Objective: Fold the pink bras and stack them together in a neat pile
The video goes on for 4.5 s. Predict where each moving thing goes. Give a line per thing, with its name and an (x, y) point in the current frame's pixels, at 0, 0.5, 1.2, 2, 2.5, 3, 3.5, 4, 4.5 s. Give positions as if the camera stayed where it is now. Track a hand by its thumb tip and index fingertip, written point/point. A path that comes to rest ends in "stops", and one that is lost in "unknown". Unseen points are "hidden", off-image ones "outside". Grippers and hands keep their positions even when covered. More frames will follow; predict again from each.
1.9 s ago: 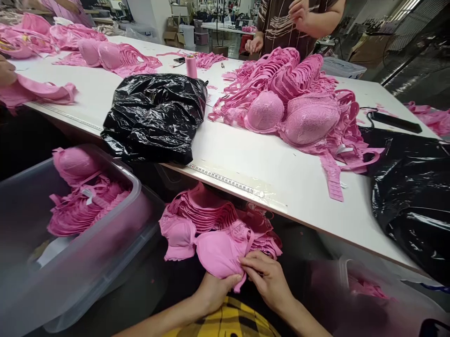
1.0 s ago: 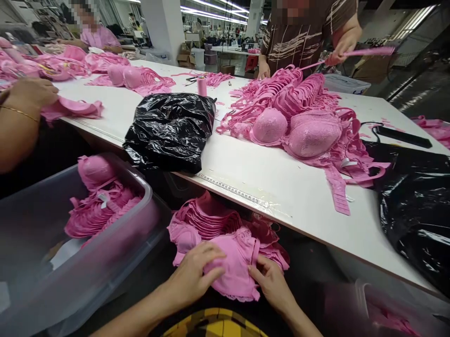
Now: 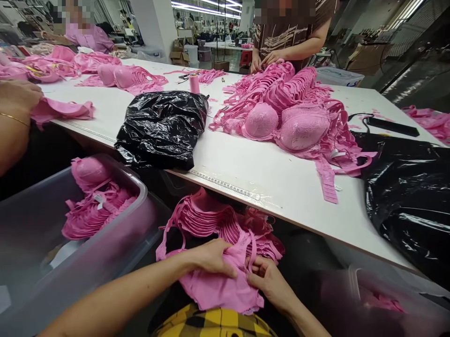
pink lace bra: (219, 283) (211, 285) (209, 284) (211, 285) (207, 286) (210, 282) (210, 282) (209, 283) (214, 280)
left hand: (236, 277)/(231, 267) (227, 272)/(226, 267) (235, 267)/(230, 261) (236, 263)/(223, 261) (231, 260)/(224, 260) (224, 256)/(221, 255) (221, 255)/(214, 255) (224, 256)/(212, 262) (220, 268)/(215, 266)
right hand: (242, 278)/(241, 273) (242, 262)/(241, 269) (236, 272)/(241, 285) (244, 268)/(244, 273) (243, 268)/(243, 266) (238, 267)/(240, 271) (246, 270)/(247, 273) (239, 271)/(240, 281) (239, 275)/(239, 271)

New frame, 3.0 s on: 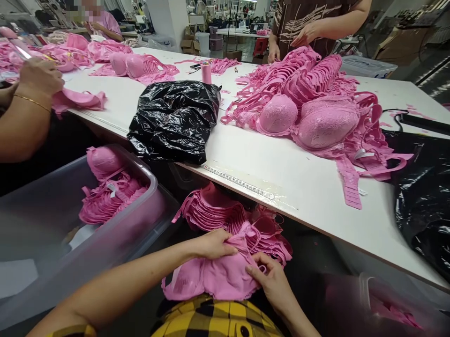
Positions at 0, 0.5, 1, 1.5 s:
left hand: (232, 252)/(229, 251) (230, 251)/(222, 250) (232, 252)/(220, 257) (228, 264)/(223, 261)
right hand: (247, 265)/(248, 268) (254, 268)/(255, 271) (247, 268)/(248, 278) (246, 272)/(246, 268)

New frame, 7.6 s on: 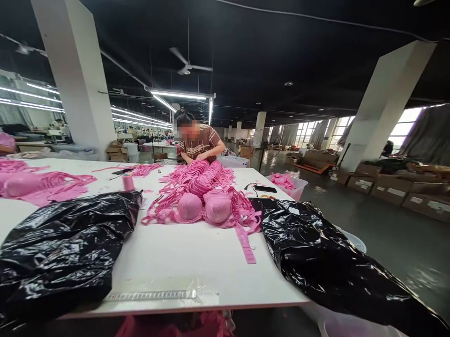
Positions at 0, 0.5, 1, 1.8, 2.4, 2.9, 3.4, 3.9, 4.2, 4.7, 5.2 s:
pink lace bra: (179, 323) (179, 323) outside outside outside outside outside outside outside outside outside

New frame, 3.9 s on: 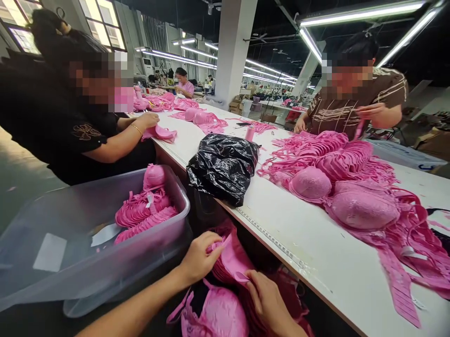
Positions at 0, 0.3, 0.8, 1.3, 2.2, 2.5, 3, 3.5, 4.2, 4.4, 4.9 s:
pink oval foam pad: (243, 277) (249, 276) (256, 264) (248, 275) (257, 318) (259, 321) (277, 309) (259, 280) (258, 295) (251, 290) (256, 280)
pink lace bra: (232, 256) (238, 258) (234, 252) (237, 252) (251, 274) (256, 283) (268, 272) (267, 265) stops
left hand: (219, 245)/(223, 245) (230, 261)/(234, 247) (226, 255)/(227, 239) (232, 242)/(225, 243) (238, 279)/(230, 293) (242, 278)/(238, 272) (261, 299)/(269, 306) (268, 285)/(268, 283) (260, 294)/(261, 288) (256, 283)/(257, 280) (264, 281)/(260, 282)
right hand: (247, 281)/(243, 281) (250, 278)/(246, 279) (261, 269)/(257, 272) (256, 281)/(251, 280) (261, 321)/(260, 335) (263, 323)/outside (279, 312)/(273, 314) (259, 291)/(257, 284) (253, 293)/(257, 290) (255, 290)/(253, 286) (264, 296)/(260, 279)

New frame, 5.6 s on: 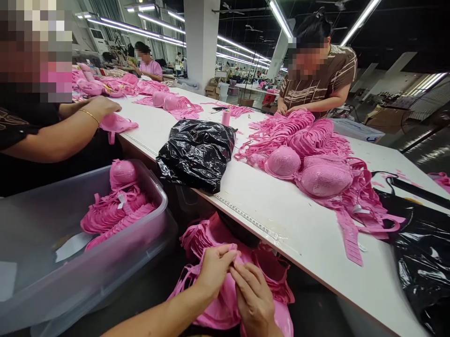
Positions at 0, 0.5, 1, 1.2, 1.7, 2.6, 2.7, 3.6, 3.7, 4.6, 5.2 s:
pink oval foam pad: (235, 260) (238, 270) (240, 264) (238, 256) (246, 264) (231, 291) (229, 295) (225, 271) (223, 270) (216, 286) (216, 281)
pink lace bra: (240, 251) (240, 251) (240, 251) (240, 251) (240, 251) (240, 251) (240, 251) (240, 251) (240, 251) (237, 263) (235, 259)
left hand: (242, 252)/(237, 261) (239, 253)/(242, 264) (237, 253)/(236, 252) (240, 255)/(238, 254) (244, 268)/(237, 265) (234, 285)/(232, 289) (232, 286)/(229, 289) (236, 265)/(232, 274) (236, 264)/(232, 270) (205, 290)/(214, 288) (210, 282)/(213, 286)
right hand: (240, 282)/(231, 272) (235, 268)/(234, 260) (242, 274)/(244, 259) (246, 273)/(239, 264) (245, 268)/(252, 248) (234, 297)/(230, 288) (231, 304)/(226, 290) (235, 283)/(231, 271) (234, 283)/(231, 270) (224, 285)/(221, 291) (223, 278)/(221, 288)

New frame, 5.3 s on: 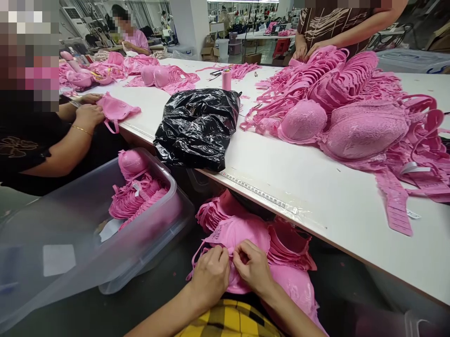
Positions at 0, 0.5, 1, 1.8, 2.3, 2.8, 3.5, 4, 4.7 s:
left hand: (225, 258)/(229, 260) (228, 250)/(233, 249) (231, 247)/(234, 249) (238, 253)/(243, 254) (234, 253)/(241, 253) (232, 261)/(240, 256) (230, 262)/(239, 256) (231, 261)/(238, 256) (231, 254)/(239, 252)
right hand: (237, 251)/(237, 261) (237, 249)/(237, 258) (244, 265)/(248, 282) (247, 252)/(243, 258) (242, 253)/(241, 260) (242, 255)/(244, 264) (243, 256)/(244, 264) (244, 258)/(243, 260) (244, 251)/(241, 254)

